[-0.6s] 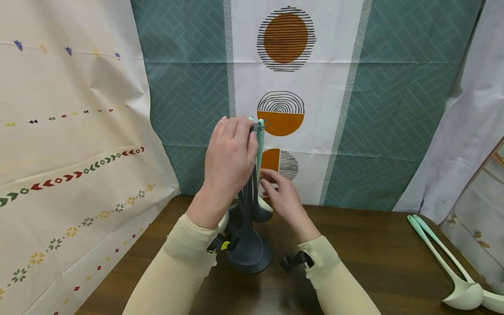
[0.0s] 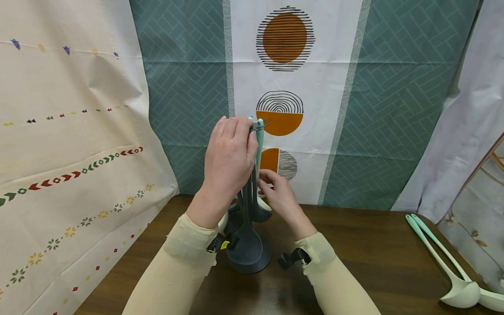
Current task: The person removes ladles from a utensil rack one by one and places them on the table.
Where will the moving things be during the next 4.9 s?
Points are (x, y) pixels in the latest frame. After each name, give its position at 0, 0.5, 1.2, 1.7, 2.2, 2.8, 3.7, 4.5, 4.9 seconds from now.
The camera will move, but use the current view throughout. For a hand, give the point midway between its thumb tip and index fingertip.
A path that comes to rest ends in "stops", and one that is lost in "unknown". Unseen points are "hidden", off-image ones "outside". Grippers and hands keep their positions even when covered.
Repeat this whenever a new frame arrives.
cream ladle with mint handle: (258, 171) (259, 171) (260, 170) (262, 169) (265, 169) (265, 169) (285, 172) (294, 189) (297, 195)
right hand: (253, 177) (254, 178) (255, 177) (256, 178) (260, 176) (261, 176) (279, 181) (290, 198) (292, 203)

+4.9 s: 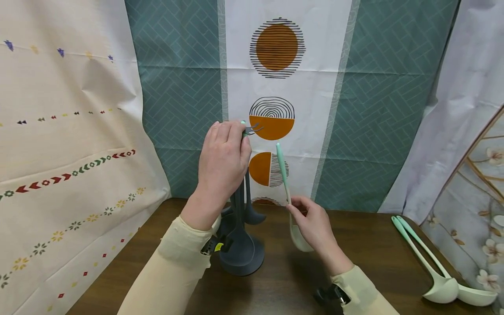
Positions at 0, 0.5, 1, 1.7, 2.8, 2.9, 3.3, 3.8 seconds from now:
cream ladle with mint handle: (289, 197) (294, 203) (300, 209) (308, 213) (326, 223) (328, 224) (337, 228) (348, 229)
right hand: (284, 205) (290, 209) (296, 213) (305, 218) (324, 228) (326, 228) (336, 231) (347, 231)

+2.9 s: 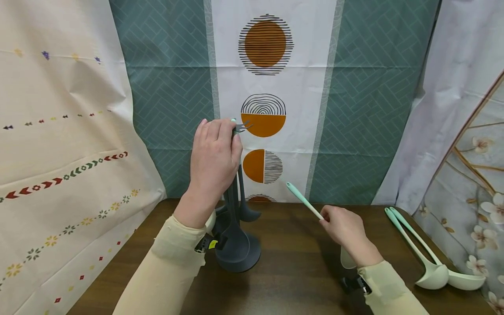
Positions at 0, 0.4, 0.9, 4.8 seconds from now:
cream ladle with mint handle: (321, 219) (330, 222) (341, 222) hidden
right hand: (320, 223) (329, 224) (340, 225) unknown

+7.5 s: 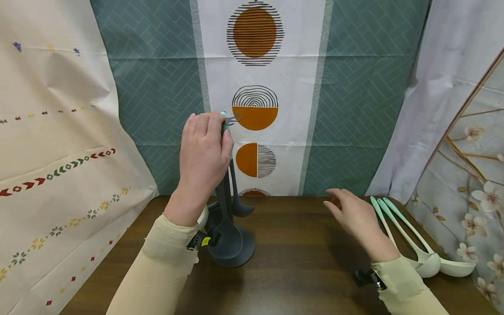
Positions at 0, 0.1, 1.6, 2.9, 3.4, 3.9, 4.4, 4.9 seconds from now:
dark gray ladle with mint handle: (233, 172) (233, 172) (233, 172) (233, 172) (244, 173) (244, 174) (248, 174) (249, 176)
gray rotating utensil rack: (228, 195) (228, 195) (228, 194) (238, 192) (231, 193) stops
left hand: (222, 125) (222, 125) (220, 121) (225, 117) (212, 115) (229, 123) stops
right hand: (323, 199) (316, 196) (251, 183) (255, 170) (239, 173) (239, 176) stops

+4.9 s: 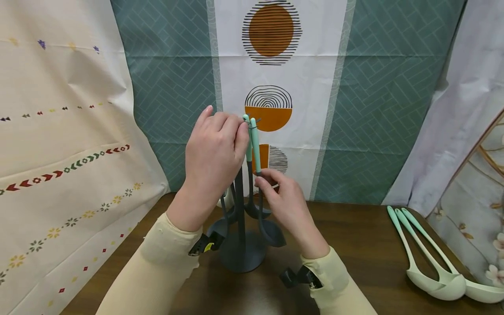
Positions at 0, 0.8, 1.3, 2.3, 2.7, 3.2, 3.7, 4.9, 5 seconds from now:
dark gray ladle with mint handle: (259, 179) (263, 178) (266, 179) (268, 176) (270, 178) (280, 183) (287, 189) (318, 201) (322, 202)
right hand: (253, 178) (257, 177) (260, 176) (262, 175) (265, 175) (274, 180) (281, 185) (313, 194) (317, 194)

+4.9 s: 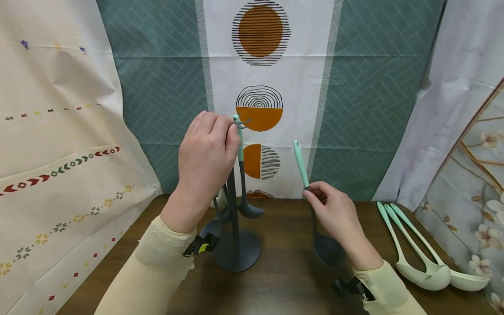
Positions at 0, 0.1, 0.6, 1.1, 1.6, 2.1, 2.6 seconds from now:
dark gray ladle with mint handle: (310, 199) (313, 200) (323, 203) (329, 206) (336, 210) (347, 214) (357, 219)
right hand: (304, 192) (308, 192) (317, 193) (322, 197) (330, 202) (343, 208) (354, 213)

